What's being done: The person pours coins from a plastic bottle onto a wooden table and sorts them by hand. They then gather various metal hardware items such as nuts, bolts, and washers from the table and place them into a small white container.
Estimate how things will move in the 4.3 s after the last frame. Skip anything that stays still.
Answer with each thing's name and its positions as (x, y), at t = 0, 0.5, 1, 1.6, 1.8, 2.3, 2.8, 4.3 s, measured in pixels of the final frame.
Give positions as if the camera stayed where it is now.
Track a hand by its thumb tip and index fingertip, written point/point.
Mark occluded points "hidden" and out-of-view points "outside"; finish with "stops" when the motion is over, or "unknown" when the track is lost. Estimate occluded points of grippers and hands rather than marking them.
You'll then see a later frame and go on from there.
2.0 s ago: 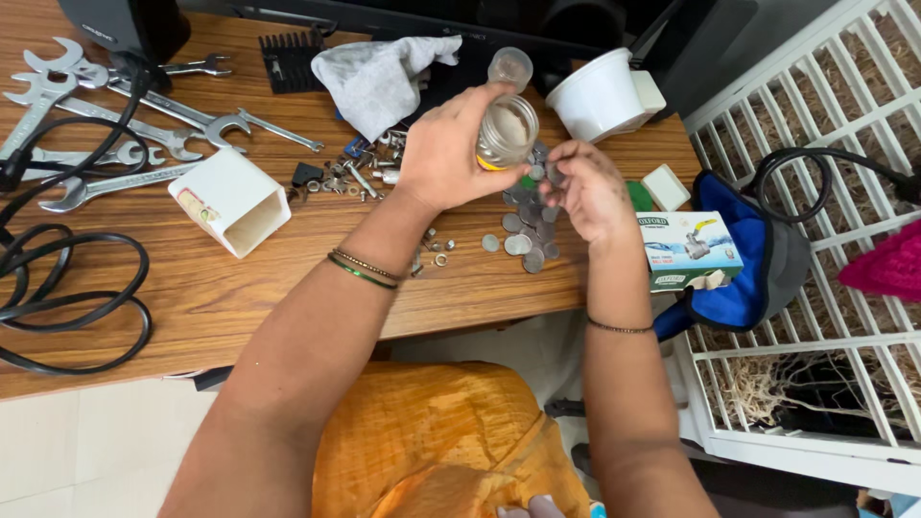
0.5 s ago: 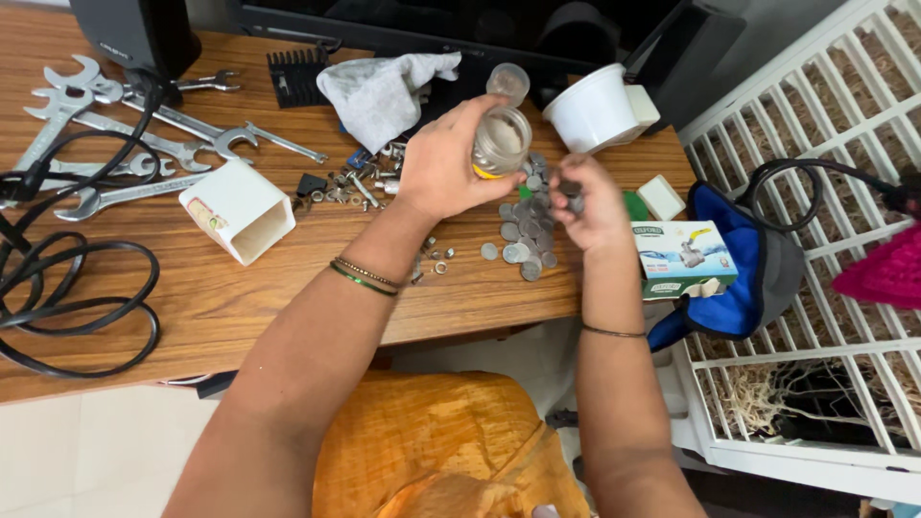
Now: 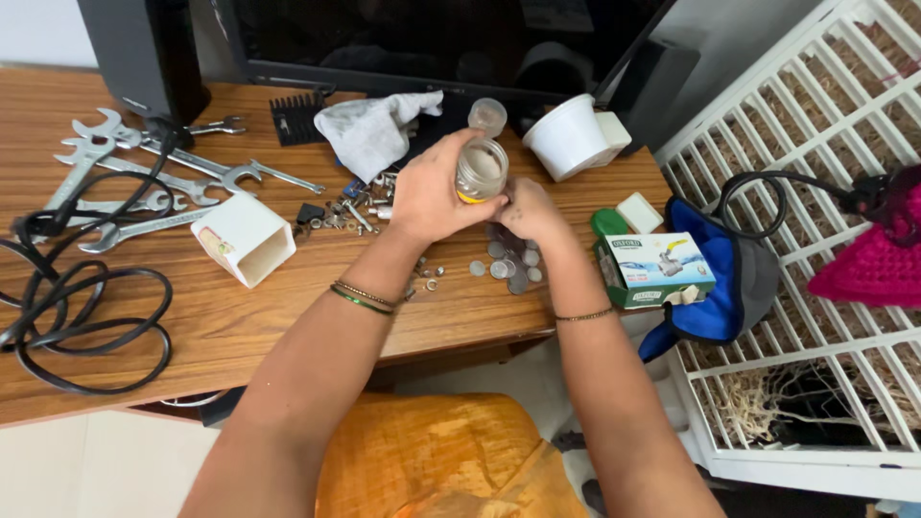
handful of silver coins: hidden hidden hidden (573, 197) (543, 140) hidden hidden hidden
left hand: (501, 201)/(478, 132) (503, 202)/(481, 130) (506, 201)/(481, 131) (511, 204)/(491, 131) (509, 206)/(497, 134) (508, 198)/(492, 126) stops
right hand: (487, 212)/(492, 193) (518, 199)/(520, 197) (503, 231)/(504, 221) (591, 152)/(586, 156) (580, 100)/(560, 115) (565, 126)/(555, 130) (514, 200)/(515, 182) (514, 209)/(521, 201)

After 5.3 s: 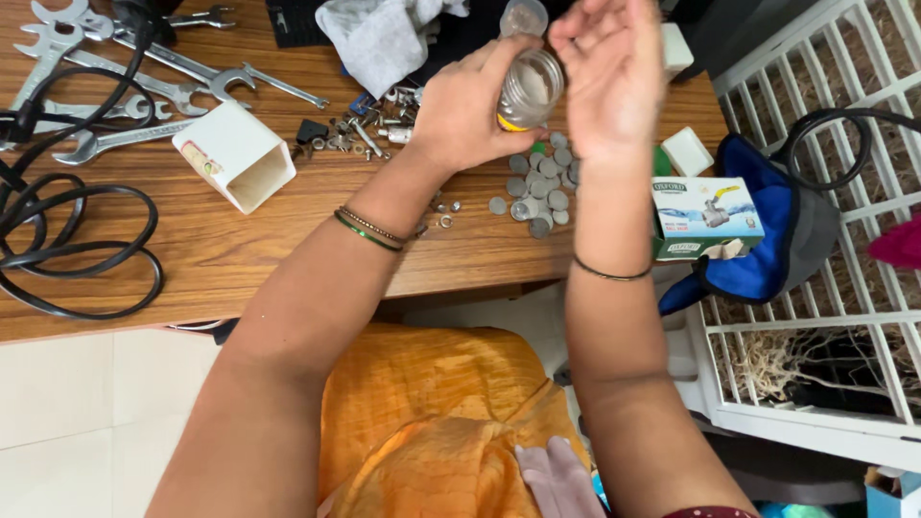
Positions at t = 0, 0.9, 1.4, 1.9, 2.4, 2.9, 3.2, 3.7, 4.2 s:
clear plastic bottle with green label: (527, 94) (527, 87) (530, 85) (526, 89) (529, 93) (533, 99) (541, 111) (552, 120) (532, 117)
left hand: (540, 138)/(531, 39) (543, 127)/(534, 34) (547, 125)/(539, 29) (546, 133)/(533, 35) (539, 133)/(537, 41) (546, 138)/(543, 46) (540, 145)/(557, 60) (543, 148)/(569, 77) (532, 149)/(558, 69)
right hand: (640, 0)/(607, 12) (585, 133)/(595, 122) (575, 169)/(591, 162) (551, 75)/(567, 59) (577, 180)/(586, 159) (586, 76)/(602, 71) (588, 161)/(589, 150) (578, 162)/(583, 156) (568, 114)/(577, 101)

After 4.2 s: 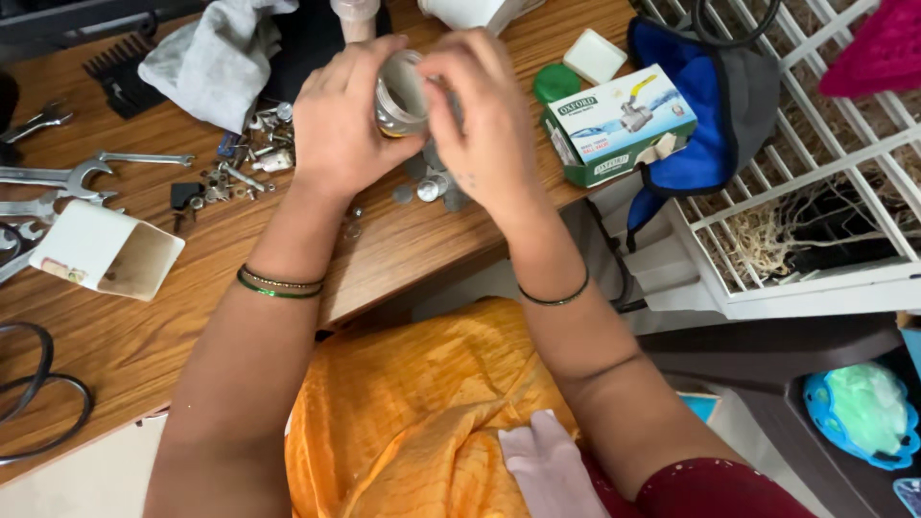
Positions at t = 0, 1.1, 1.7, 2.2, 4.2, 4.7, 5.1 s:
clear plastic bottle with green label: (401, 98) (393, 94) (396, 89) (398, 85) hidden hidden (406, 77)
right hand: (426, 84)/(428, 67) (442, 61)/(444, 41) (430, 175)/(436, 128) (462, 62)/(466, 53) (482, 172)/(480, 155) (482, 170)/(476, 160) (479, 169)/(485, 155)

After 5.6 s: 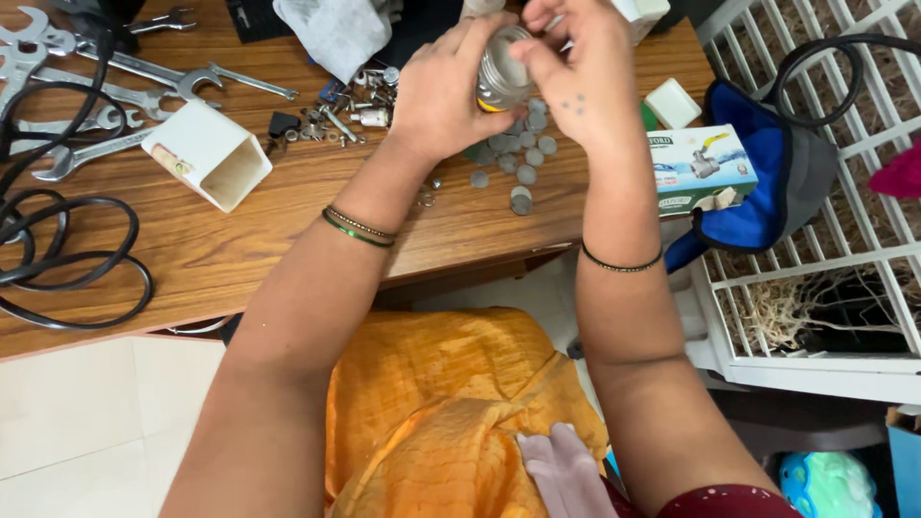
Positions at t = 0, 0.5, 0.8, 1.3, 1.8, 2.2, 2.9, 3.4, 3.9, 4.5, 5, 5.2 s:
clear plastic bottle with green label: (502, 73) (485, 52) (479, 78) stops
a few silver coins: hidden hidden hidden hidden hidden hidden (512, 156) (509, 152) outside hidden hidden hidden
left hand: (518, 114)/(505, 18) (517, 90)/(455, 2) (493, 99)/outside (480, 172)/(452, 150) (487, 161)/(475, 154) (489, 184)/(479, 149) (478, 183)/(465, 148) (474, 175)/(472, 164) (489, 20)/outside (493, 167)/(466, 151) (488, 167)/(472, 158) (487, 175)/(473, 163)
right hand: (521, 45)/(535, 19) (518, 114)/(499, 98) (536, 130)/(512, 116) (518, 150)/(507, 131) (518, 138)/(517, 123) (503, 168)/(498, 144) (506, 168)/(509, 148) (507, 162)/(511, 142) outside (506, 149)/(514, 128) (499, 145)/(499, 136) (497, 150)/(499, 128)

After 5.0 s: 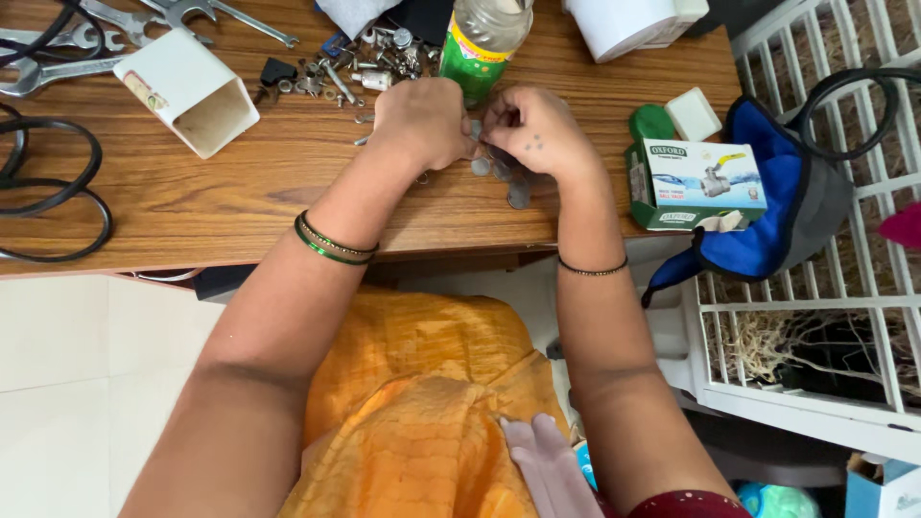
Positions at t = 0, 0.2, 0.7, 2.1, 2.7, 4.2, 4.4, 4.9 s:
handful of silver coins: hidden hidden hidden (551, 122) (551, 186) hidden hidden (441, 129)
left hand: (475, 156)/(461, 143) (473, 163)/(460, 148) (519, 19)/outside (470, 159)/(467, 150) (479, 177)/(474, 154) (488, 78)/(473, 114) (463, 47)/(468, 84) (383, 3)/(432, 33)
right hand: (491, 135)/(493, 126) (488, 140)/(494, 118) (466, 160)/(484, 142) (545, 119)/(545, 107) (515, 199)/(526, 180) (501, 194)/(516, 185) (495, 185)/(510, 182) (470, 86)/(448, 66)

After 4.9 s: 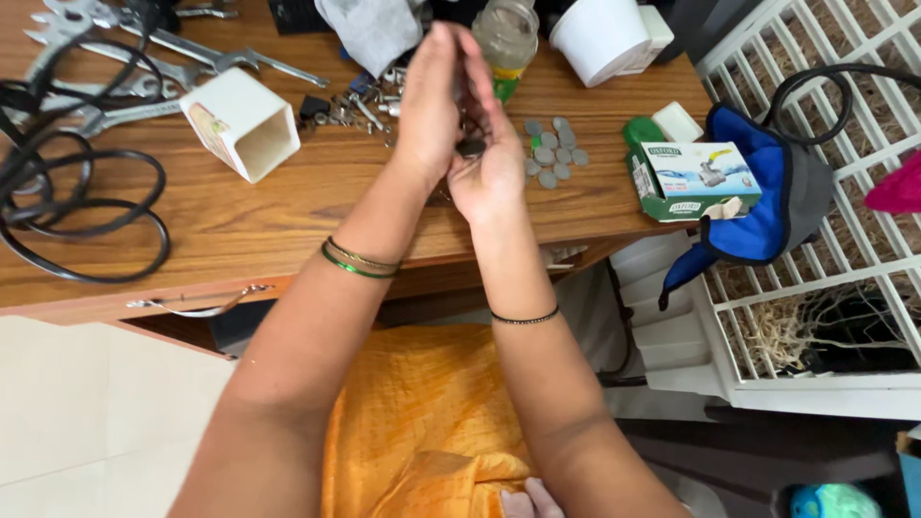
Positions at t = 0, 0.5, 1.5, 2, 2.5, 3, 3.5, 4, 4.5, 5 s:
handful of silver coins: (471, 144) (546, 87) hidden hidden hidden hidden hidden hidden hidden hidden
handful of silver coins: hidden hidden hidden hidden (566, 124) (512, 137) (540, 140) (570, 144) (569, 152) (586, 148)
left hand: (433, 29)/(471, 52) (433, 34)/(460, 48) (504, 157)/(497, 133) (512, 152)/(512, 130) (526, 167)/(500, 146) (508, 166)/(484, 146) (524, 165)/(496, 174) (534, 165)/(521, 146) (539, 170)/(530, 146) (554, 147)/(538, 147)
right hand: (495, 103)/(475, 88) (557, 48)/(556, 37) (550, 106)/(542, 99) (540, 128)/(539, 117) (571, 117)/(575, 114) (514, 144)/(514, 126) (529, 141)/(532, 134) (561, 154)/(553, 140) (550, 162)/(556, 148) (569, 144)/(573, 141)

